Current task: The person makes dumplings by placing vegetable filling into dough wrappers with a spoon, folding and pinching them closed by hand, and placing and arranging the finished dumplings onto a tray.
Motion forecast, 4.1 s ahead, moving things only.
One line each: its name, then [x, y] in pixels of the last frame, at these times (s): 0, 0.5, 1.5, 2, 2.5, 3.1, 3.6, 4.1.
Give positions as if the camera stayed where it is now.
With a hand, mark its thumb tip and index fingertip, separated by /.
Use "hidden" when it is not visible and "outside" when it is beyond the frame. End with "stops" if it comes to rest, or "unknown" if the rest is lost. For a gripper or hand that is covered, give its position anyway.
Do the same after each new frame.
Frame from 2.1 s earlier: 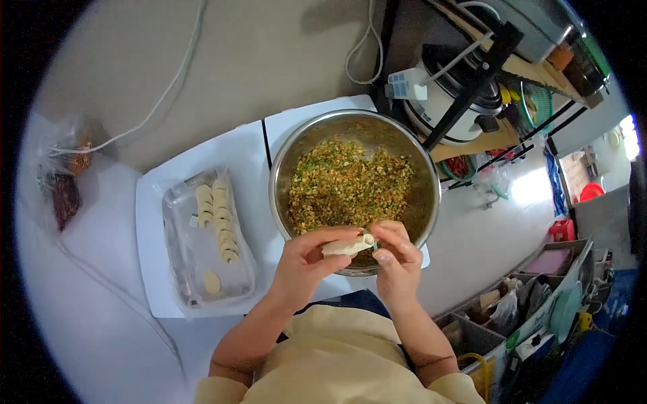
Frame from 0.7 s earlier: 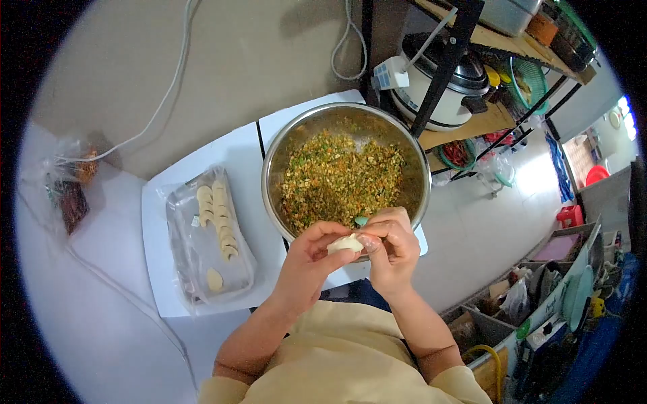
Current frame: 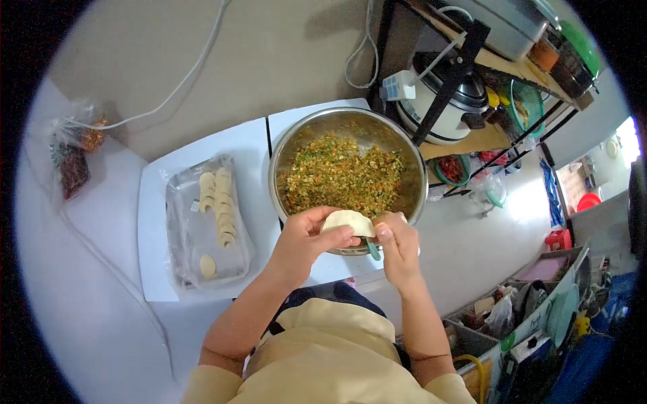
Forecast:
crescent dumpling: [349, 222] [348, 227] [357, 241] [359, 240] [356, 251] [348, 251] [337, 247] [285, 253]
left hand: [348, 229]/[351, 219] [356, 238]/[352, 212] [361, 253]/[367, 235] [360, 249]/[368, 241] [359, 247]/[367, 243] [353, 253]/[361, 250] [341, 256]/[349, 237] [298, 264]/[305, 245]
right hand: [375, 226]/[370, 228] [379, 226]/[377, 220] [363, 236]/[362, 231] [364, 233]/[363, 228] [357, 237]/[356, 234] [350, 240]/[349, 236] [345, 238]/[335, 227] [294, 246]/[287, 238]

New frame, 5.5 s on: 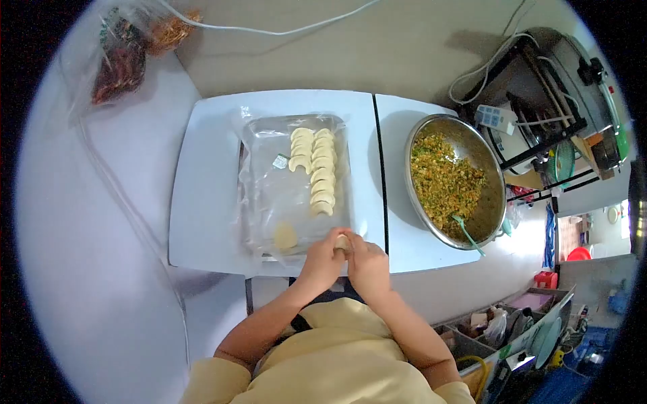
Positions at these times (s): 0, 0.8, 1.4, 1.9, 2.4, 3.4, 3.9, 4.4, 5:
crescent dumpling: [343, 243] [323, 221] stops
dumpling wrapper: [285, 236] [285, 236] [286, 235] [318, 217] [399, 227] [452, 219] [448, 207] [447, 203] [481, 230]
teal plastic spoon: [468, 234] [468, 234] [468, 234] [468, 234] [468, 229] [500, 230] [473, 229] [505, 227] [526, 225]
left hand: [344, 251]/[346, 234] [320, 225]/[313, 215] [287, 231]/[280, 221] [302, 208]/[306, 202] [403, 217]/[403, 216] [449, 206]/[455, 207] [442, 195]/[450, 197] [442, 192]/[448, 192] [484, 224]/[484, 215]
right hand: [352, 252]/[349, 230] [399, 260]/[400, 245] [451, 257]/[444, 254] [482, 247]/[485, 232] [476, 237]/[471, 234] [510, 243]/[499, 238] [458, 269]/[465, 251] [488, 265]/[493, 251] [485, 249]/[493, 240]

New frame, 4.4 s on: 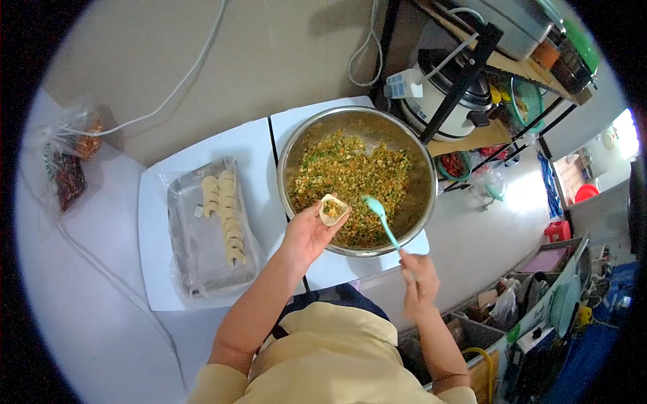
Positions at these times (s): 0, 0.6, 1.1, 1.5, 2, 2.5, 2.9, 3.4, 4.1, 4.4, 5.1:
dumpling wrapper: [333, 210] [354, 238] [358, 246] [363, 248] [362, 253] [369, 247] [369, 246] [366, 247] [364, 243] [363, 247] [357, 249]
left hand: [318, 201]/[333, 197] [341, 235]/[361, 218] [365, 265]/[367, 226] [360, 262]/[369, 230] [368, 263]/[374, 233] [361, 254]/[371, 237] [359, 253]/[370, 237] [361, 253]/[361, 239] [360, 249]/[356, 236] [368, 254]/[361, 230] [369, 256]/[364, 221]
right hand: [399, 272]/[397, 255] [367, 260]/[369, 248] [372, 257]/[371, 245] [372, 262]/[374, 247] [371, 253]/[378, 244] [382, 254]/[384, 227] [383, 246]/[383, 235] [381, 244]/[380, 231] [376, 243]/[375, 237] [375, 240]/[377, 232] [367, 247]/[367, 237]

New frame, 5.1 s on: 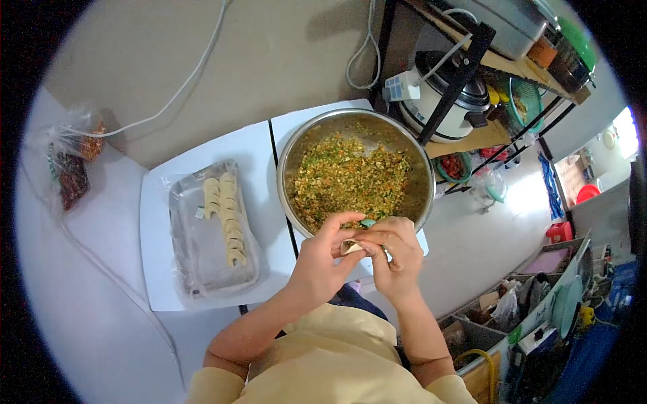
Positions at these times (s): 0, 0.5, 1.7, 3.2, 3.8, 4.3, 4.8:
dumpling wrapper: [353, 246] [360, 246] [372, 264] [368, 268] [355, 247] [342, 246] [302, 243]
left hand: [365, 254]/[360, 219] [371, 259]/[371, 230] [374, 271]/[381, 250] [372, 270]/[376, 266] [351, 257]/[359, 247] [341, 254]/[351, 243] [298, 245]/[310, 239]
right hand: [363, 245]/[362, 234] [367, 247]/[370, 237] [379, 263]/[379, 250] [371, 254]/[368, 247] [373, 241]/[353, 223] [351, 237]/[337, 229] [330, 236]/[328, 250]

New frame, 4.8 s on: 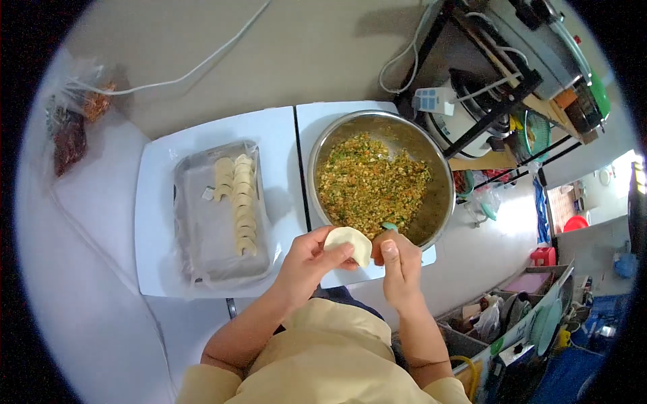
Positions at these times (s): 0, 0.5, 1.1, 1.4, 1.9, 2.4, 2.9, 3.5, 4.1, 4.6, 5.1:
dumpling wrapper: [348, 244] [304, 244] [266, 264] [237, 247] [254, 257] stops
left hand: [351, 247]/[358, 241] [292, 246]/[299, 242] [260, 272]/[267, 255] [231, 252]/[231, 237] [249, 261]/[242, 252] [244, 260]/[235, 250] [231, 242]/[230, 231] [234, 229]/[234, 224] [232, 215]/[229, 212] [236, 214]/[235, 210] [236, 225]/[234, 223]
right hand: [383, 241]/[371, 253] [315, 254]/[320, 266] [265, 263]/[259, 253] [261, 268]/[253, 246] [295, 274]/[291, 260] [261, 263]/[256, 255] [262, 245]/[261, 241] [251, 220]/[256, 221] [257, 211]/[256, 208] [255, 200]/[252, 194] [255, 220]/[259, 218]

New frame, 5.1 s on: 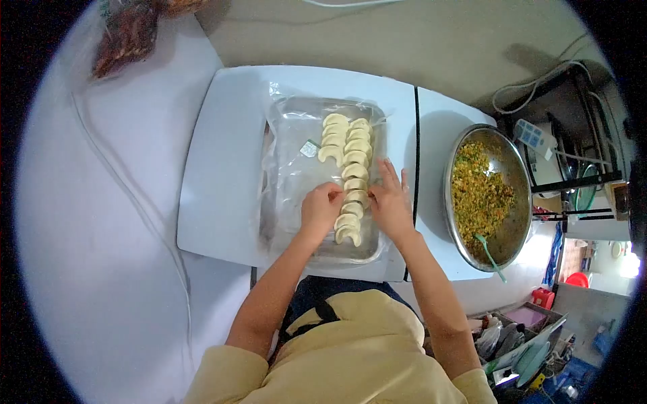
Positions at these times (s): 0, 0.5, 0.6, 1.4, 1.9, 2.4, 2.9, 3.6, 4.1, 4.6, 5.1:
left hand: [341, 196]/[338, 193] [338, 210]/[337, 207] [339, 211]/[339, 207] [342, 218]/[343, 214] [343, 238]/[337, 229] [349, 237]/[342, 227] [367, 272]/[363, 253] [369, 269]/[363, 247] [368, 268]/[363, 250] [364, 260]/[362, 247] [361, 263]/[360, 253]
right hand: [371, 198]/[375, 197] [370, 209]/[371, 206] [369, 210]/[371, 208] [366, 216]/[367, 213] [364, 237]/[367, 232] [375, 234]/[375, 226] [388, 256]/[385, 243] [381, 227]/[385, 207] [372, 243]/[380, 218] [375, 238]/[379, 254] [374, 247]/[377, 254]

